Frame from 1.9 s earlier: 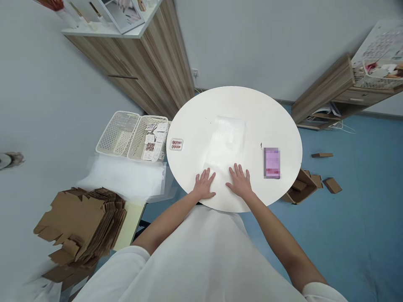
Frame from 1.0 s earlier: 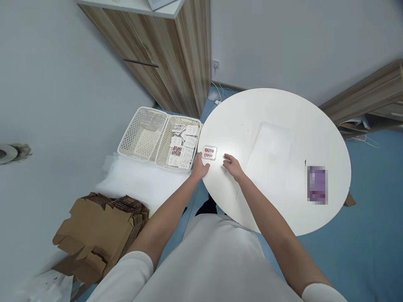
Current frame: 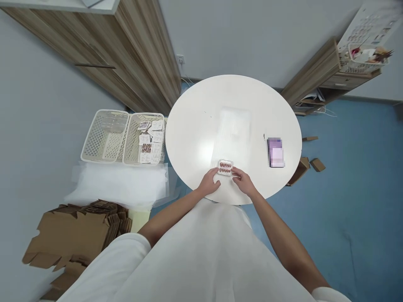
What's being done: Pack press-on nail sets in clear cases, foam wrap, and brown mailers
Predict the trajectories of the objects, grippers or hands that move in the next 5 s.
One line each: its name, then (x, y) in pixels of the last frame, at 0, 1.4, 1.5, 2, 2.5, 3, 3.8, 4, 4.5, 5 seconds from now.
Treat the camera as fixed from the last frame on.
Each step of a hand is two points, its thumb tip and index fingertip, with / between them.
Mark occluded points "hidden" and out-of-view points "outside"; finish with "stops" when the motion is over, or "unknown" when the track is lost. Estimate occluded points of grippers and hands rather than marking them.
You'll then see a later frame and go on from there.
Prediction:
clear case of press-on nails: (225, 168) (223, 181) (223, 181) (223, 181) (223, 180) hidden hidden hidden hidden hidden
white foam wrap sheet: (232, 141) (229, 157) (227, 158) (227, 152) (227, 152) (226, 161) (222, 159) (222, 158) (223, 159) (224, 164)
left hand: (217, 181)/(219, 168) (209, 189)/(212, 189) (209, 189)/(212, 189) (209, 181)/(210, 177) (217, 191)/(220, 182) (217, 195)/(216, 190) (212, 180)/(212, 177) (209, 178)/(210, 174) (215, 191)/(219, 180) (218, 191)/(218, 186)
right hand: (234, 178)/(230, 169) (230, 197)/(230, 193) (232, 197)/(232, 193) (234, 185)/(233, 182) (227, 191)/(227, 186) (226, 196)/(227, 192) (233, 179)/(231, 176) (239, 179)/(237, 175) (225, 191)/(222, 180) (226, 192)/(223, 186)

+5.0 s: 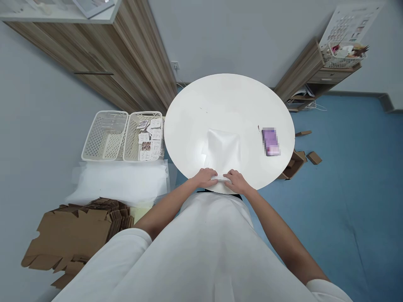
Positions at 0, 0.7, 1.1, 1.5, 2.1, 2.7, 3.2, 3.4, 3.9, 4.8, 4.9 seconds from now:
white foam wrap sheet: (223, 156) (222, 155) (221, 153) (227, 124) (224, 149) (222, 146) (232, 127) (228, 136) (223, 149) stops
left hand: (218, 180)/(218, 177) (208, 166)/(208, 159) (216, 177)/(218, 168) (224, 122)/(227, 112) (216, 178)/(218, 169) (219, 168)/(221, 157) (226, 137)/(231, 122) (217, 168)/(223, 155) (215, 179)/(219, 166) (208, 157)/(206, 158) (208, 157)/(206, 153)
right hand: (226, 182)/(223, 176) (232, 167)/(232, 162) (224, 178)/(223, 169) (234, 122)/(233, 114) (225, 179)/(223, 172) (227, 170)/(225, 161) (238, 139)/(236, 132) (227, 169)/(225, 163) (224, 180)/(223, 170) (237, 156)/(236, 153) (238, 157)/(239, 151)

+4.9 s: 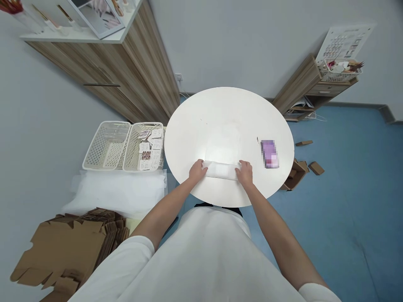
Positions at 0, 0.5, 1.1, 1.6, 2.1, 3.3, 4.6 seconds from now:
white foam wrap sheet: (222, 159) (221, 165) (218, 166) (219, 165) (217, 172) (215, 166) (217, 166)
left hand: (207, 168)/(204, 164) (215, 184)/(218, 174) (208, 172)/(207, 172) (203, 173)/(203, 164) (211, 185)/(215, 176) (212, 181)/(217, 170) (217, 188)/(221, 176)
right hand: (237, 168)/(237, 163) (225, 185)/(224, 176) (229, 170)/(229, 172) (235, 171)/(239, 165) (224, 187)/(221, 178) (226, 170)/(230, 168) (225, 176)/(225, 167)

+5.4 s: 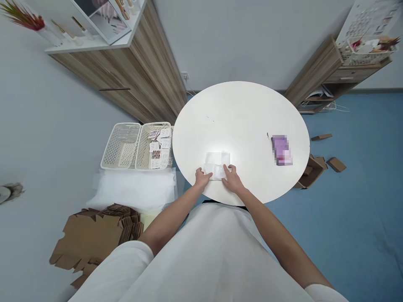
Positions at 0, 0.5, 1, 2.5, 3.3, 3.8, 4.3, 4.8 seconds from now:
white foam wrap sheet: (217, 166) (222, 164) (221, 165) (225, 168) (223, 166) (212, 163) (183, 143) (181, 143)
left hand: (211, 173)/(202, 169) (223, 175)/(221, 174) (224, 181)/(226, 175) (220, 171)/(217, 166) (219, 171)/(213, 167) (207, 168)/(205, 166) (181, 156)/(180, 147) (181, 157)/(179, 146)
right hand: (224, 179)/(224, 165) (224, 178)/(223, 165) (226, 170)/(224, 165) (229, 166)/(231, 165) (230, 175)/(228, 167) (220, 171)/(217, 163) (190, 151)/(189, 144) (188, 148)/(190, 142)

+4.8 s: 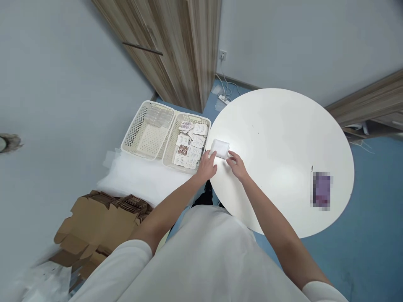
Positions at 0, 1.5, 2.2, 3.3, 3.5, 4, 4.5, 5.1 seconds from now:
brown cardboard mailer: (94, 226) (94, 226) (109, 232) (139, 199) (193, 191) (268, 198) (268, 188) (269, 186)
left hand: (216, 165)/(216, 152) (134, 242)/(128, 236) (123, 257)/(117, 249) (143, 235)/(114, 226) (181, 215)/(159, 200) (236, 198)/(235, 195) (243, 189)/(239, 186) (249, 214)/(257, 205)
right hand: (228, 160)/(229, 151) (178, 210)/(175, 202) (132, 210)/(130, 204) (170, 213)/(175, 197) (236, 214)/(241, 197) (308, 212)/(304, 206) (295, 211)/(295, 204) (284, 187)/(283, 179)

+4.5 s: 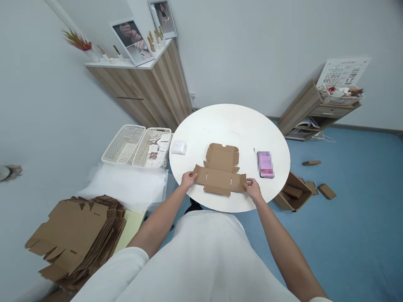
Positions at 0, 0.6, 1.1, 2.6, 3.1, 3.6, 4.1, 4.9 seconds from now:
left hand: (198, 174)/(197, 174) (206, 195)/(213, 186) (207, 188)/(214, 169) (204, 181)/(200, 174) (202, 180)/(201, 178) (202, 182)/(201, 178) (208, 194)/(207, 172) (214, 199)/(210, 173)
right hand: (244, 184)/(246, 180) (232, 167)/(233, 162) (233, 172)/(229, 167) (221, 193)/(218, 172) (220, 195)/(217, 173) (218, 197)/(217, 175) (220, 196)/(218, 173) (230, 183)/(233, 179)

